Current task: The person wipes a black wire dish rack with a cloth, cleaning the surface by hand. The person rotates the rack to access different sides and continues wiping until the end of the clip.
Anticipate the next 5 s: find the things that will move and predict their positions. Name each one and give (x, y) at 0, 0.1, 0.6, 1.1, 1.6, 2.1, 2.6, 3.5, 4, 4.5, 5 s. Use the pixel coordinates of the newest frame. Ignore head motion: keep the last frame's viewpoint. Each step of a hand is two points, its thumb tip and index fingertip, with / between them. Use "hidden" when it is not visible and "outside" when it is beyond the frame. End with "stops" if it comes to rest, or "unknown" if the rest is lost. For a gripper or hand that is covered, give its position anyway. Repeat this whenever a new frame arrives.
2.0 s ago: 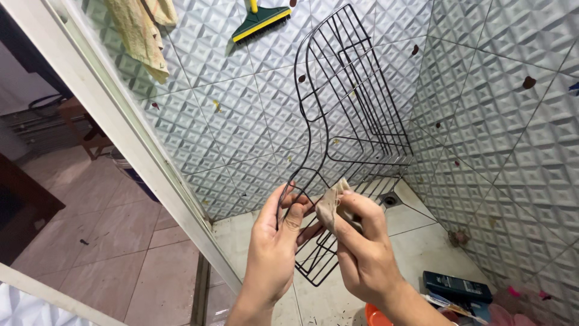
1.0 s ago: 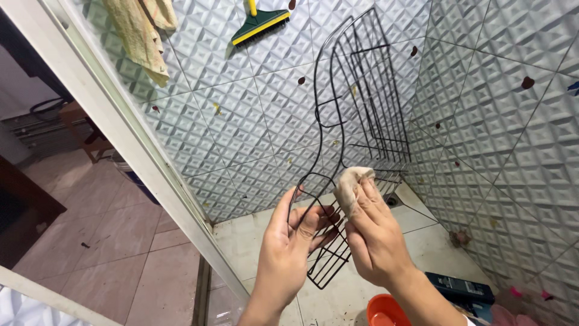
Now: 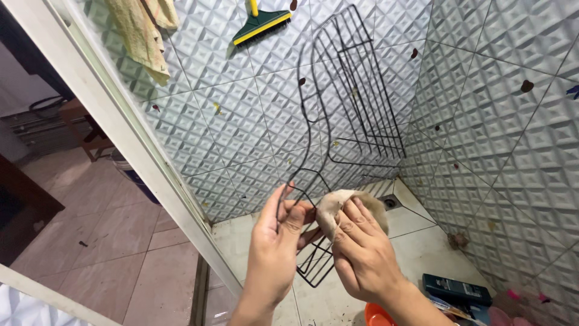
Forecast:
black wire corner rack: (348, 152) (354, 156) (347, 150) (354, 146) (366, 159) (364, 159) (320, 142) (303, 128) (304, 121) (341, 126) (324, 123)
beige cleaning cloth: (344, 207) (345, 204) (337, 218) (326, 232) (357, 190) (333, 212) (306, 248) (338, 243) (340, 271) (330, 290) (332, 277)
left hand: (296, 208)/(293, 185) (305, 212)/(300, 187) (314, 219)/(300, 190) (295, 211)/(303, 187) (309, 217)/(317, 192) (305, 211)/(313, 188) (261, 199)/(273, 180) (236, 197)/(251, 177) (238, 200)/(253, 175) (260, 202)/(277, 182) (251, 202)/(265, 177)
right hand: (339, 254)/(332, 226) (339, 253)/(329, 222) (335, 267)/(323, 244) (322, 278)/(308, 248) (350, 238)/(343, 202) (333, 262)/(321, 228) (323, 295)/(302, 275) (355, 266)/(338, 232) (354, 254)/(331, 239) (344, 270)/(313, 256) (352, 253)/(330, 241)

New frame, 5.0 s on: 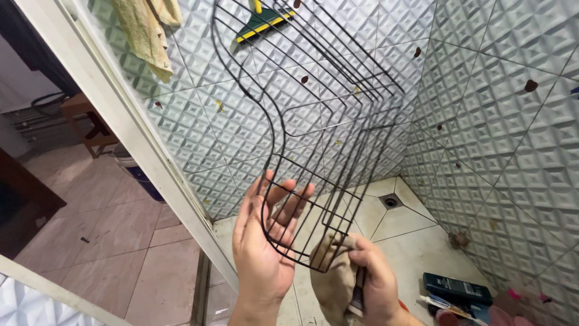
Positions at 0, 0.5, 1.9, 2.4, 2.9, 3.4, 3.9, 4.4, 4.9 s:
black wire corner rack: (330, 122) (314, 122) (334, 139) (328, 137) (337, 140) (335, 138) (322, 130) (321, 132) (326, 136)
beige cleaning cloth: (335, 276) (311, 252) (325, 219) (329, 225) (340, 231) (344, 245) (330, 258) (339, 257) (346, 264)
left hand: (256, 200)/(270, 175) (249, 200)/(261, 172) (272, 203)/(280, 179) (266, 203)/(272, 178) (270, 203)/(279, 180) (264, 200)/(275, 179) (252, 197)/(263, 175) stops
right hand: (355, 253)/(333, 241) (329, 281)/(303, 248) (338, 247)/(315, 212) (342, 245)/(329, 221) (347, 239)/(333, 202) (354, 241)/(339, 216) (334, 267)/(311, 241) (344, 251)/(324, 222) (355, 235)/(335, 205)

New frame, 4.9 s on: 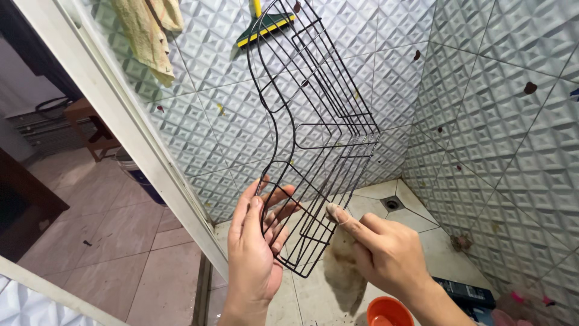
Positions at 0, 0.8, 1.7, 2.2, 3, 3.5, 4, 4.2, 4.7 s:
black wire corner rack: (324, 138) (320, 131) (324, 130) (326, 131) (325, 136) (321, 137) (332, 147) (336, 148) (327, 144)
beige cleaning cloth: (344, 264) (343, 255) (344, 266) (336, 253) (339, 222) (340, 237) (366, 233) (374, 213) (354, 258)
left hand: (252, 200)/(264, 180) (246, 197)/(259, 177) (251, 203)/(263, 179) (260, 204)/(267, 177) (253, 200)/(262, 178) (240, 196)/(255, 175) stops
right hand: (353, 236)/(332, 206) (348, 251)/(328, 221) (357, 246)/(335, 217) (338, 262)/(330, 225) (350, 250)/(336, 203) (353, 242)/(331, 201) (378, 214)/(366, 174) (382, 208)/(374, 170) (353, 238)/(337, 205)

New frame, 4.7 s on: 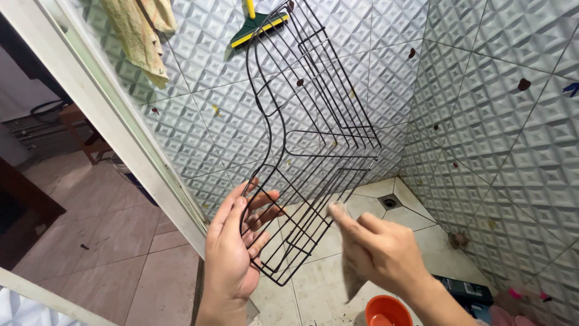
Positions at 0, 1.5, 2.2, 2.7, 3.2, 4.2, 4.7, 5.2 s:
black wire corner rack: (323, 145) (334, 147) (347, 146) (352, 154) (351, 167) (335, 145) (304, 156) (294, 152)
beige cleaning cloth: (351, 258) (392, 203) (391, 216) (423, 207) (423, 223) (362, 238) (335, 260) (346, 254)
left hand: (238, 197)/(252, 181) (240, 203)/(259, 188) (259, 207)/(278, 200) (256, 204)/(273, 198) (249, 203)/(272, 198) (335, 223)/(317, 190) (329, 217)/(296, 197) (307, 208)/(282, 196)
right hand: (350, 238)/(333, 206) (402, 203)/(407, 158) (408, 209)/(422, 164) (450, 193)/(430, 169) (439, 185)/(427, 191) (386, 209)/(377, 209) (356, 229)/(347, 230) (366, 220)/(340, 211)

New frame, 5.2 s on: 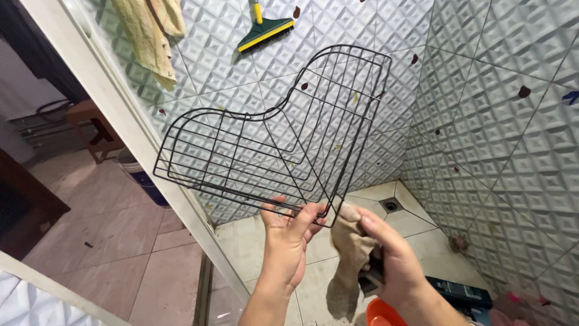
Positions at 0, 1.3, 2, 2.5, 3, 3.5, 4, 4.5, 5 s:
black wire corner rack: (299, 154) (296, 189) (301, 196) (300, 199) (295, 197) (297, 195) (289, 194) (276, 190) (275, 191)
beige cleaning cloth: (348, 254) (377, 208) (379, 219) (376, 221) (365, 200) (355, 243) (384, 214) (385, 222) (358, 222)
left hand: (310, 209)/(286, 197) (295, 239)/(278, 229) (302, 256)/(272, 232) (303, 255)/(269, 231) (302, 252)/(268, 229) (301, 254)/(267, 230) (292, 249)/(260, 227) (286, 247)/(254, 226) (285, 245)/(253, 225)
right hand: (368, 221)/(342, 212) (375, 203)/(364, 178) (390, 200)/(379, 170) (379, 216)/(370, 180) (362, 220)/(349, 192) (377, 219)/(357, 186) (391, 208)/(397, 183) (404, 190)/(385, 184) (391, 213)/(376, 185)

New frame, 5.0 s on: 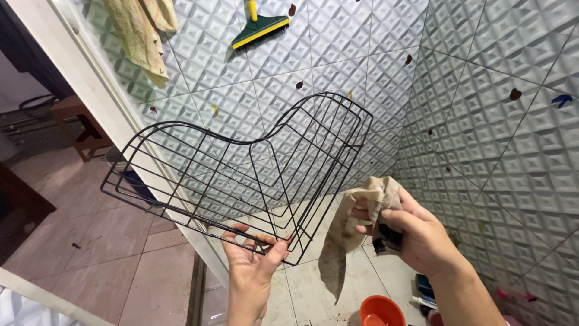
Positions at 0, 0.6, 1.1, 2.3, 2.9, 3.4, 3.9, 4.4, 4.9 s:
black wire corner rack: (271, 190) (276, 192) (295, 202) (293, 201) (296, 204) (296, 198) stops
beige cleaning cloth: (355, 222) (389, 204) (406, 226) (397, 229) (412, 207) (381, 224) (338, 249) (347, 260) (363, 235)
left hand: (281, 245)/(249, 225) (283, 249)/(252, 225) (289, 260)/(257, 227) (288, 261)/(256, 229) (290, 258)/(265, 228) (285, 248)/(284, 239) (284, 237)/(293, 244) (278, 234)/(294, 245) (280, 237)/(293, 238)
right hand: (388, 213)/(373, 185) (389, 206)/(399, 182) (411, 195)/(417, 161) (391, 204)/(393, 173) (416, 190)/(419, 163) (393, 216)/(384, 204) (336, 246)/(327, 233) (343, 247)/(331, 227) (381, 219)/(374, 190)

